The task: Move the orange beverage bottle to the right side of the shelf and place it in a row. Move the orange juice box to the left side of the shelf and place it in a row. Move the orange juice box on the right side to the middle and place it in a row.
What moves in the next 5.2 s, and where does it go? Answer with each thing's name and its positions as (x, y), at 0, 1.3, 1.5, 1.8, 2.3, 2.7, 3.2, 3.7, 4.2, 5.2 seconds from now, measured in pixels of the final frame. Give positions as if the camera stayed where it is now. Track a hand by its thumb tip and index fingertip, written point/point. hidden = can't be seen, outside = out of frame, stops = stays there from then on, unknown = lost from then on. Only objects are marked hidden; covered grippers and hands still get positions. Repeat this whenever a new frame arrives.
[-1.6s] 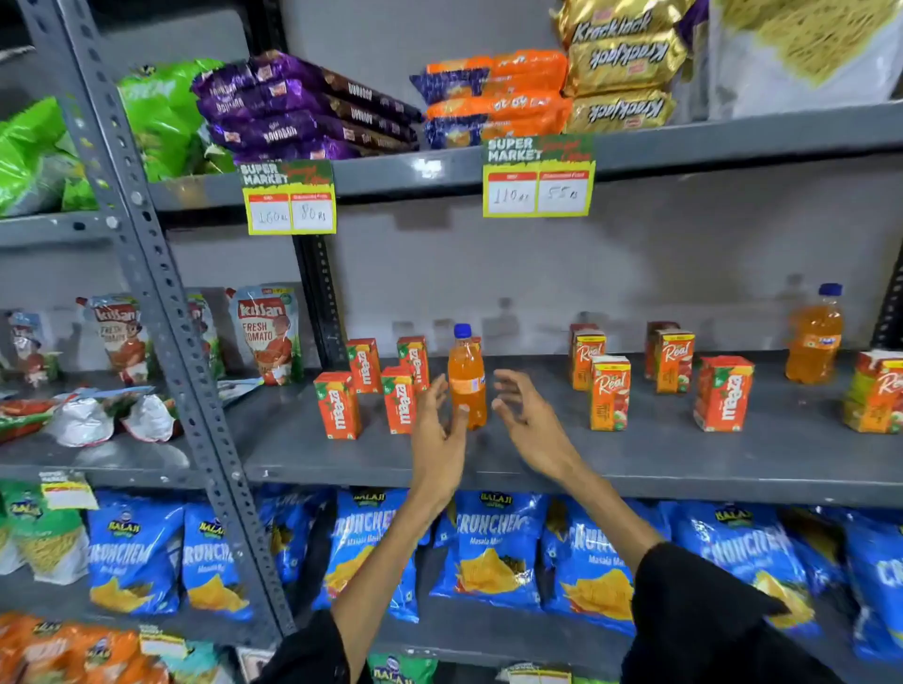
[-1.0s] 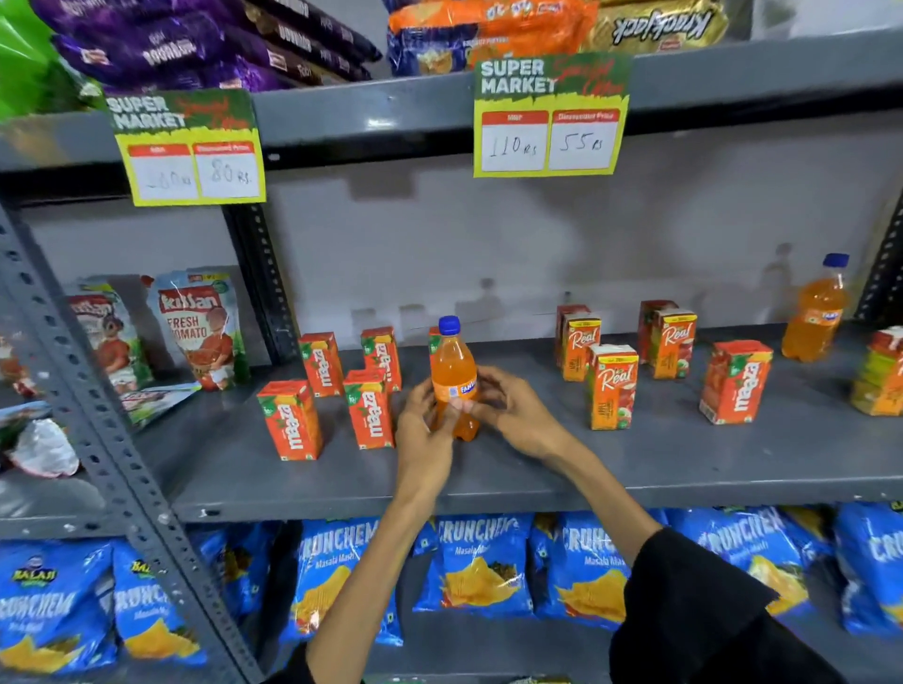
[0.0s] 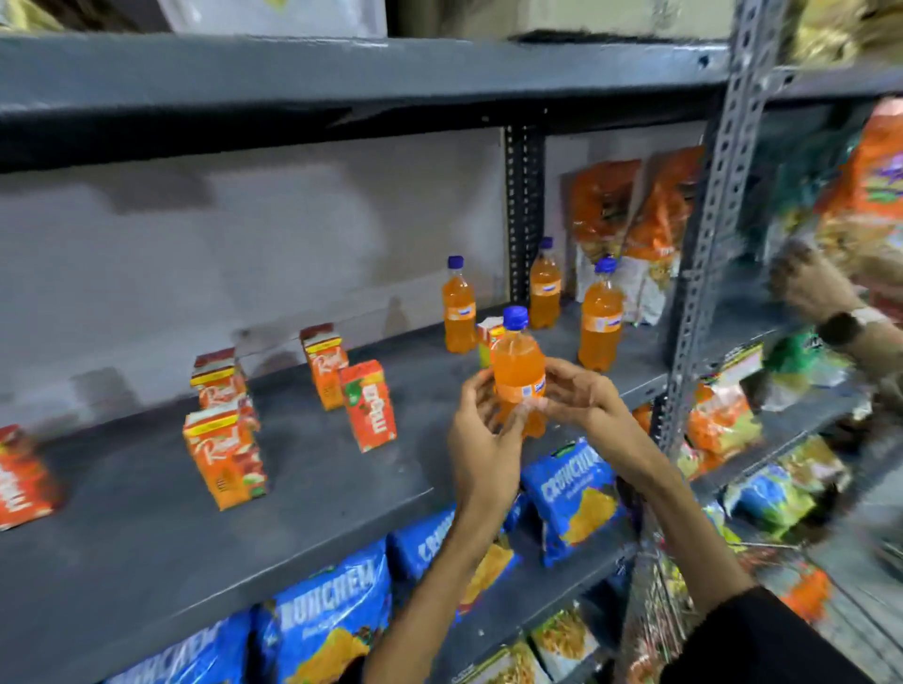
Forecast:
orange soda bottle with blue cap: (519, 372) (552, 334) stops
orange Maaza juice box: (368, 405) (368, 405) (368, 405) (369, 405) (270, 462) outside outside stops
orange Real juice box: (490, 340) (490, 340) (490, 340) (490, 340) (490, 340) (490, 340) (490, 340) (490, 340) (490, 340) (433, 372)
left hand: (527, 405)/(500, 372) (431, 385)/(429, 369) (370, 410)/(341, 388) (374, 425)/(342, 393) (256, 494)/(224, 449) outside outside outside (477, 394)/(456, 375) (426, 397)/(410, 367)
right hand: (530, 404)/(519, 366) (487, 373)/(481, 339) (401, 410)/(395, 365) (380, 422)/(372, 386) (278, 489)/(267, 435) outside outside (113, 538)/(98, 524) (520, 377)/(517, 356) (447, 387)/(442, 360)

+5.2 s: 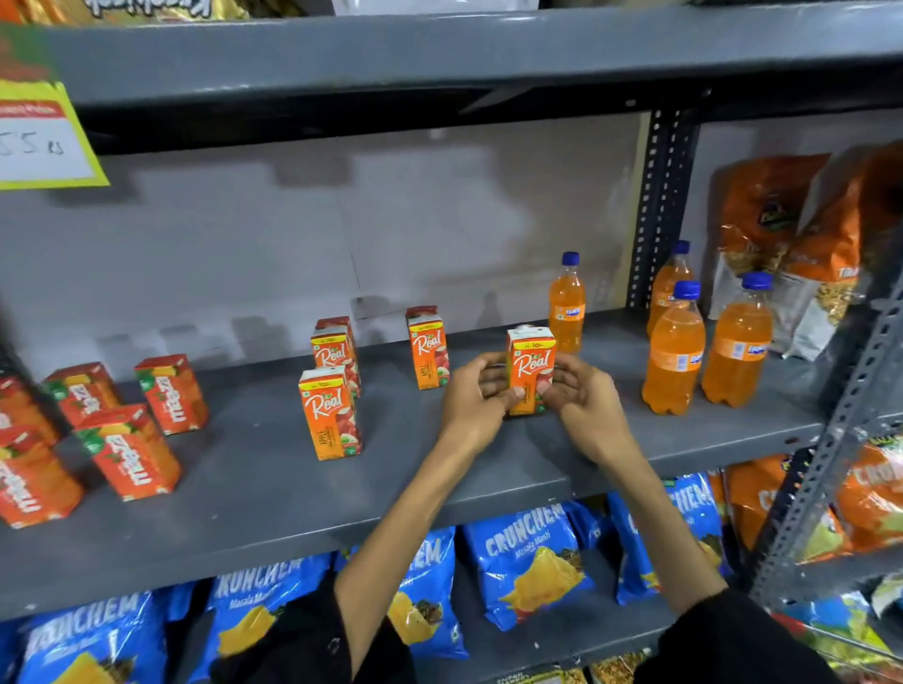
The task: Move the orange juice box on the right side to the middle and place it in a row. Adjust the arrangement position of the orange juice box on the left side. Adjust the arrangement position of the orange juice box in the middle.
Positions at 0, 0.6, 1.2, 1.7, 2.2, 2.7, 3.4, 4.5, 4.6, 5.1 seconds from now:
orange Maaza juice box: (130, 451) (130, 451) (130, 451) (130, 451) (130, 451) (112, 456) (121, 454) stops
orange Real juice box: (531, 371) (446, 398) (447, 394) (447, 394) (447, 394) (447, 394) (447, 394) (435, 396) stops
left hand: (519, 395)/(507, 362) (439, 425)/(425, 387) (268, 477)/(255, 442) outside (37, 505)/outside (29, 509)/outside (55, 532)/(23, 517) (362, 438)/(309, 428) (361, 439)/(309, 430) (373, 431)/(287, 412)
right hand: (542, 389)/(541, 360) (457, 415)/(458, 383) (347, 432)/(354, 401) (90, 503)/(167, 442) (97, 496)/(165, 459) (81, 500)/(144, 464) (214, 474)/(235, 448) (413, 432)/(464, 408) (412, 432)/(463, 408) (417, 426)/(474, 395)

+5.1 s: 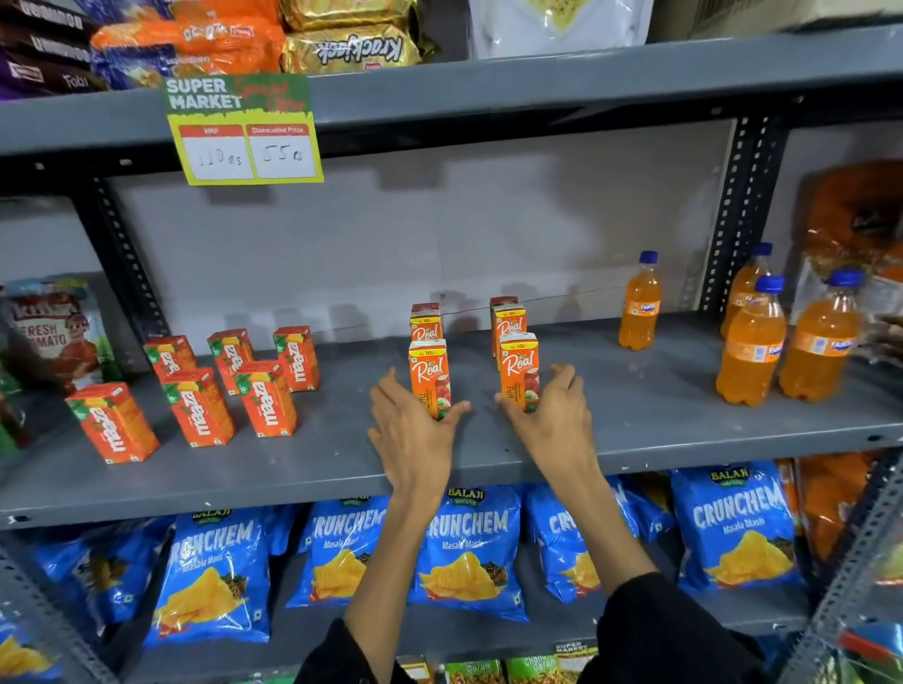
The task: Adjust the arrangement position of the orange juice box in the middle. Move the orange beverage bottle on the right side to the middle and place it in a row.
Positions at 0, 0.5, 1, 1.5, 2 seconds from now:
orange soda bottle with blue cap: (752, 343) (752, 343) (752, 341) (703, 344) (705, 342)
left hand: (467, 395)/(397, 374) (678, 390)/(669, 371) (750, 384)/(723, 349) (691, 385)/(685, 354) (694, 383)/(679, 351)
right hand: (505, 394)/(554, 373) (772, 381)/(801, 357) (758, 372)/(757, 343) (710, 375)/(712, 346) (708, 375)/(721, 345)

